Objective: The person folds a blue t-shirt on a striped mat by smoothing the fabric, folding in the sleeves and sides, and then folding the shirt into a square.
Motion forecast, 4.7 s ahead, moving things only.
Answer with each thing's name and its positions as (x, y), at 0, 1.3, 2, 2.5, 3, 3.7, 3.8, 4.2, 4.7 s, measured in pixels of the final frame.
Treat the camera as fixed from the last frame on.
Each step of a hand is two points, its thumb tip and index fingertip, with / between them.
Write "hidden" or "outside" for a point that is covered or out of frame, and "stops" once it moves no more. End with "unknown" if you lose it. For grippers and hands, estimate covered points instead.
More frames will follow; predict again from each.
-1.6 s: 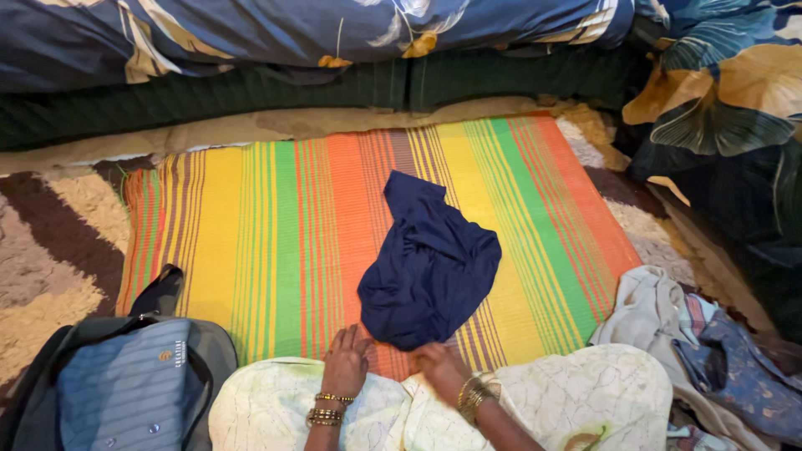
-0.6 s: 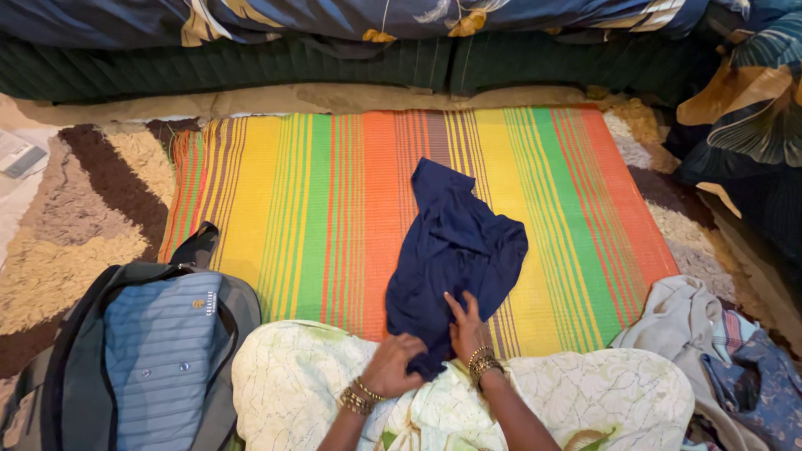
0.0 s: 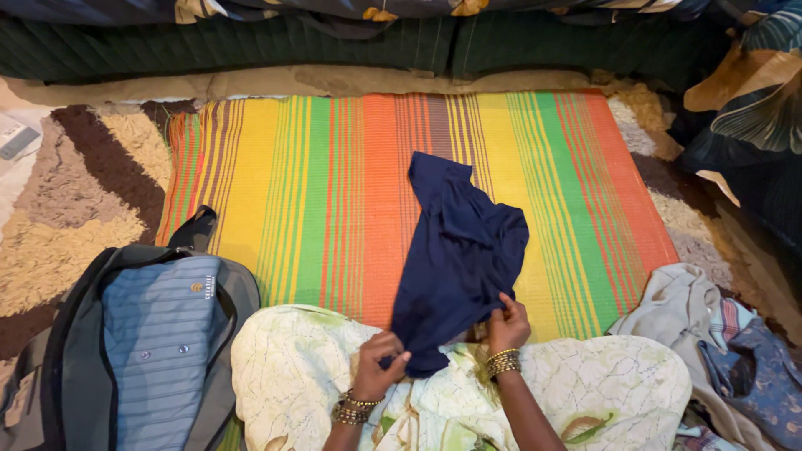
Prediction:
navy blue t-shirt: (460, 261) (510, 369) (529, 365) (453, 282) (488, 141) (444, 205) stops
left hand: (410, 354)/(394, 361) (397, 326)/(391, 297) (356, 294)/(352, 285) (289, 168)/(303, 160) (226, 140)/(219, 120) (372, 289)/(377, 272) (396, 295)/(403, 276) (400, 295)/(403, 285) (406, 304)/(411, 296)
right hand: (496, 310)/(500, 296) (705, 372)/(777, 370) (728, 373)/(742, 369) (698, 206)/(694, 192) (766, 183)/(771, 170) (568, 292)/(564, 286) (552, 301)/(545, 294) (523, 303)/(519, 293) (507, 302)/(503, 297)

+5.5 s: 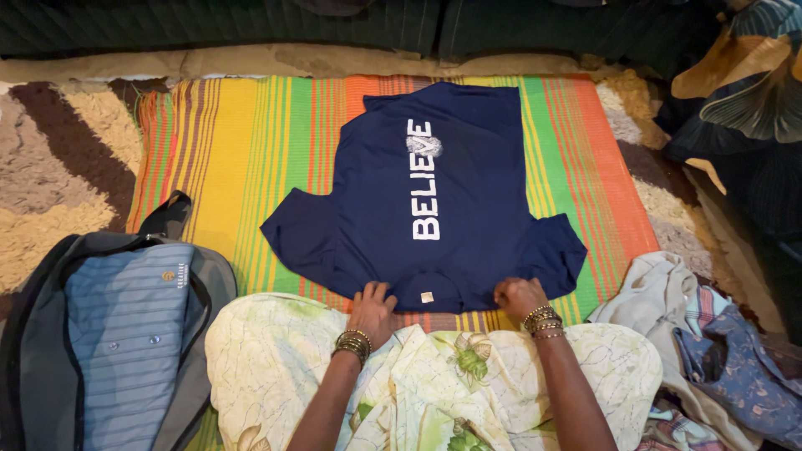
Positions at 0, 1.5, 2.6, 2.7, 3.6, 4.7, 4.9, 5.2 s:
navy blue t-shirt: (427, 200) (428, 199) (427, 208) (429, 211) (434, 220) (435, 234) stops
left hand: (400, 320)/(393, 304) (384, 316)/(387, 302) (396, 319)/(385, 306) (395, 310)/(384, 292) (375, 320)/(359, 313) (343, 302)/(341, 284) (363, 307)/(361, 292) (362, 302)/(353, 288)
right hand: (498, 299)/(499, 297) (516, 286)/(517, 285) (524, 299)/(530, 293) (530, 292)/(535, 290) (521, 318)/(519, 313) (495, 306)/(501, 301) (484, 294)/(491, 278) (510, 284)/(531, 274)

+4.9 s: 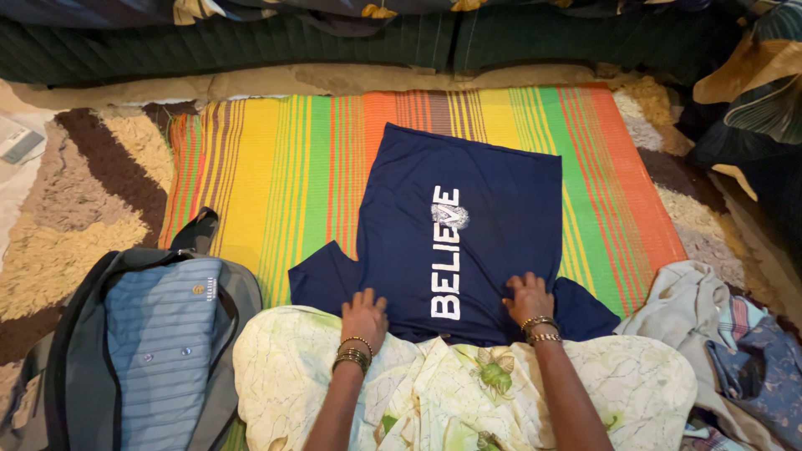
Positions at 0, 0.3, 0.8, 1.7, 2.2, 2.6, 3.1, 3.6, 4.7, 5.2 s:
navy blue t-shirt: (454, 244) (454, 245) (453, 244) (460, 248) (460, 247) (463, 248) (500, 264) (509, 265) (499, 274) (501, 270)
left hand: (385, 317)/(382, 302) (384, 313)/(375, 299) (401, 322)/(395, 312) (431, 350)/(430, 343) (426, 328)/(423, 298) (428, 339)/(429, 310) (424, 331)/(420, 305) (401, 314)/(377, 281) (400, 319)/(389, 312) (329, 284)/(324, 268)
right hand: (505, 303)/(511, 286) (530, 292)/(552, 281) (513, 286)/(531, 269) (511, 272)/(529, 254) (462, 284)/(464, 256) (495, 261)/(510, 238) (586, 280)/(625, 292) (527, 273)/(549, 256) (550, 150)/(556, 162) unknown

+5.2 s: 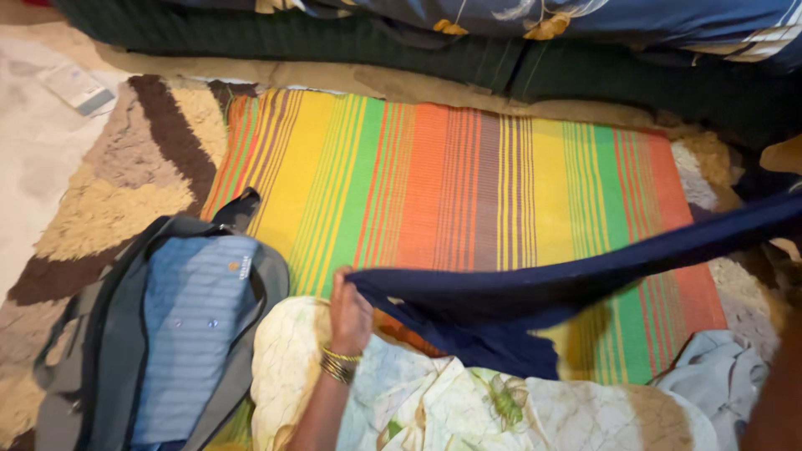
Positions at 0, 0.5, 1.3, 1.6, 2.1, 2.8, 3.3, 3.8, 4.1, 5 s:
navy blue t-shirt: (526, 301) (534, 290) (534, 113) (506, 209) (475, 260) (469, 258) (471, 246) (466, 258) stops
left hand: (355, 283)/(353, 267) (312, 240)/(324, 211) (294, 35)/outside (311, 199)/(329, 193) (320, 286)/(323, 291) (349, 274)/(339, 259) (332, 261)/(326, 241) (338, 305)/(327, 304) (357, 292)/(347, 278) (360, 283)/(345, 273)

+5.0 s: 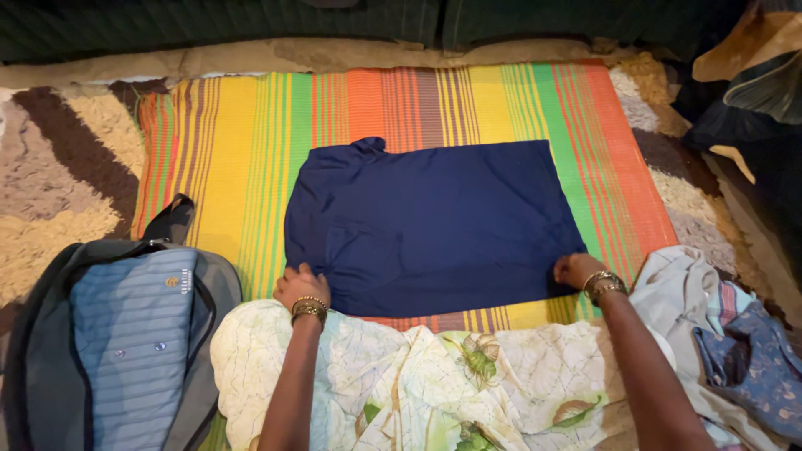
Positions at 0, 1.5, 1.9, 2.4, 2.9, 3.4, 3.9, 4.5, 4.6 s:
left hand: (323, 276)/(306, 269) (297, 224)/(295, 217) (304, 259)/(293, 248) (277, 279)/(282, 276) (315, 295)/(314, 273) (295, 289)/(292, 294) (332, 291)/(338, 290) (341, 209)/(346, 200) (351, 207)/(364, 206)
right hand: (556, 273)/(556, 268) (544, 220)/(549, 206) (563, 260)/(582, 234) (583, 254)/(593, 243) (583, 258)/(596, 236) (596, 250)/(591, 246) (560, 252)/(557, 248) (478, 215)/(476, 206) (438, 185)/(435, 177)

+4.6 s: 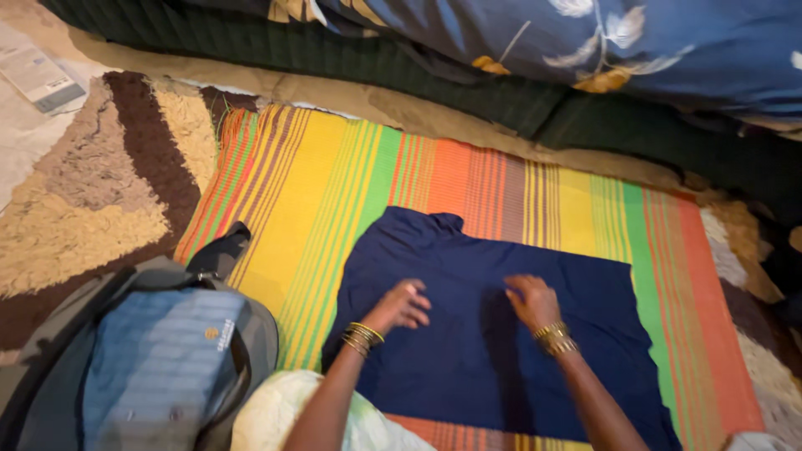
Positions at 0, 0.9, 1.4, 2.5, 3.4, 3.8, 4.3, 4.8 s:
navy blue t-shirt: (495, 332) (482, 347) (492, 362) (485, 356) (501, 364) (501, 362) (506, 364) (508, 364)
left hand: (412, 288)/(423, 286) (386, 265)/(411, 267) (401, 274)/(412, 277) (388, 322)/(387, 330) (376, 278)/(376, 273) (362, 289)/(348, 286) (366, 280)/(360, 275) (364, 264)/(359, 264)
right hand: (510, 291)/(509, 281) (427, 334)/(419, 327) (584, 270)/(579, 253) (635, 363)/(637, 350) (431, 340)/(420, 324) (443, 380)/(429, 371) (425, 359)/(415, 351) (462, 334)/(461, 325)

